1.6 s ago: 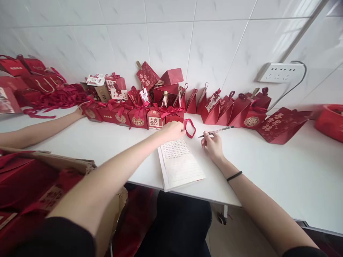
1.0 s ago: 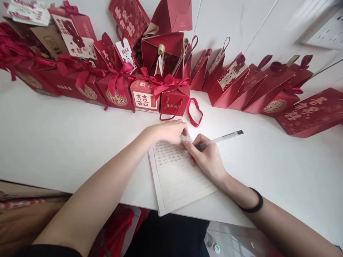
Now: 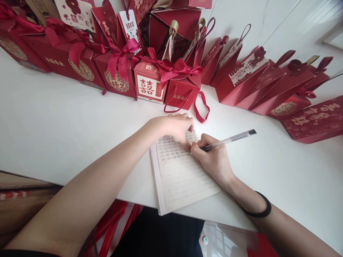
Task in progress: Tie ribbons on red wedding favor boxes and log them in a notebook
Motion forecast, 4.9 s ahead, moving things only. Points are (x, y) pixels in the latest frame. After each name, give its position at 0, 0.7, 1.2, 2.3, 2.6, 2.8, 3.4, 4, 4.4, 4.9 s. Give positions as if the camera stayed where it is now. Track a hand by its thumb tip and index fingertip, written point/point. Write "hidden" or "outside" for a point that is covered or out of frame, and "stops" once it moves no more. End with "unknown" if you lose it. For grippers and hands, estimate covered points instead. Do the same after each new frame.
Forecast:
clear pen with black grip: (226, 141) (220, 144) (207, 147) stops
red triangular favor box with window and red loop: (282, 89) (282, 89) (282, 89) (278, 115) (255, 127) (253, 136) (266, 160) (274, 148) (267, 147) (262, 147)
left hand: (185, 146)/(191, 133) (190, 126)/(187, 128) (187, 109)/(182, 117) (199, 111)/(189, 118) (244, 116)/(245, 101) (307, 104)/(290, 98) outside/(340, 120) outside/(342, 102) (320, 119)/outside (303, 120)/outside
right hand: (195, 145)/(206, 153) (211, 129)/(203, 125) (264, 98)/(256, 97) outside/(342, 107) (327, 114)/(306, 116) (323, 116)/(300, 117) outside/(326, 113) outside/(329, 128) (331, 130)/(328, 130) (310, 129)/(327, 124)

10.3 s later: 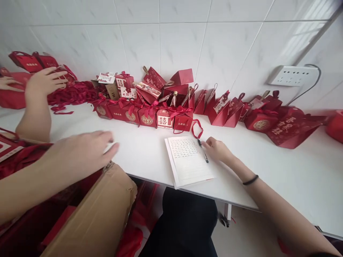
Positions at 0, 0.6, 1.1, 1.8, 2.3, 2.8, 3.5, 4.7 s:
clear pen with black grip: (203, 151) (224, 136) (211, 147) (219, 144) (218, 146) (216, 145) (219, 139) (213, 147)
right hand: (204, 143)/(207, 147) (213, 140)/(210, 137) (198, 141)/(200, 153) (198, 145)/(203, 153) (197, 149)/(204, 155) (198, 151)/(205, 155) (203, 142)/(209, 149) (213, 136)/(208, 134)

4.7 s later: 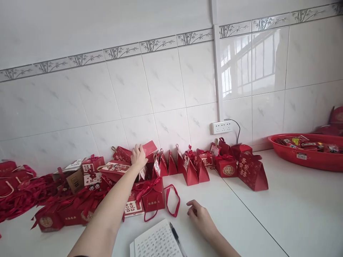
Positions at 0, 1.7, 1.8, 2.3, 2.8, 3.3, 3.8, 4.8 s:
red favor box with cartoon couple and gold loop: (148, 149) (193, 194) (194, 195) (226, 219) (246, 247) outside outside outside
left hand: (147, 158)/(143, 146) (110, 157)/(107, 156) (137, 149)/(138, 148) (208, 195)/(209, 192) (249, 217)/(246, 209) (270, 221)/(265, 227) (244, 234)/(254, 209) (248, 233)/(251, 206)
right hand: (191, 211)/(187, 207) (199, 195)/(198, 192) (200, 195)/(198, 190) (240, 225)/(232, 212) (261, 242)/(249, 221) (268, 245)/(261, 235) (259, 241)/(259, 229) (259, 237)/(269, 230)

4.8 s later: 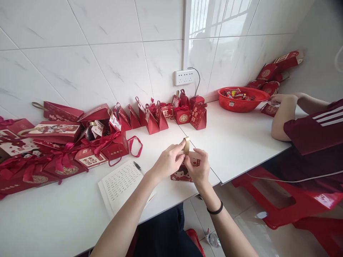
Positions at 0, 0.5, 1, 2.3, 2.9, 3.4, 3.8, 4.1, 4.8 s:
right hand: (187, 155)/(194, 150) (192, 155)/(189, 151) (192, 154)/(188, 153) (195, 153)/(196, 159) (196, 153)/(193, 156) (197, 154)/(192, 153) (197, 153)/(192, 152) (197, 153)/(191, 151) (196, 154)/(191, 149)

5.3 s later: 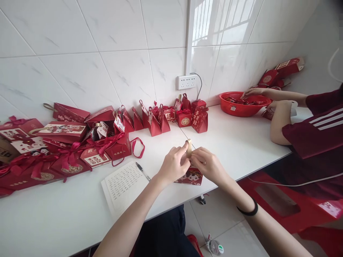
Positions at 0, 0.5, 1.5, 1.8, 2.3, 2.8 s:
red favor box with cartoon couple and gold loop: (189, 172) (188, 172) (189, 173) (188, 173) (188, 177) (190, 182)
left hand: (186, 159)/(188, 141) (183, 156)/(188, 142) (184, 157)/(189, 143) (184, 156)/(189, 144) (184, 160)/(190, 151) (188, 163)/(188, 149)
right hand: (194, 156)/(190, 160) (193, 156)/(192, 162) (193, 157)/(193, 161) (192, 156)/(192, 161) (192, 158)/(191, 162) (190, 163)/(192, 164)

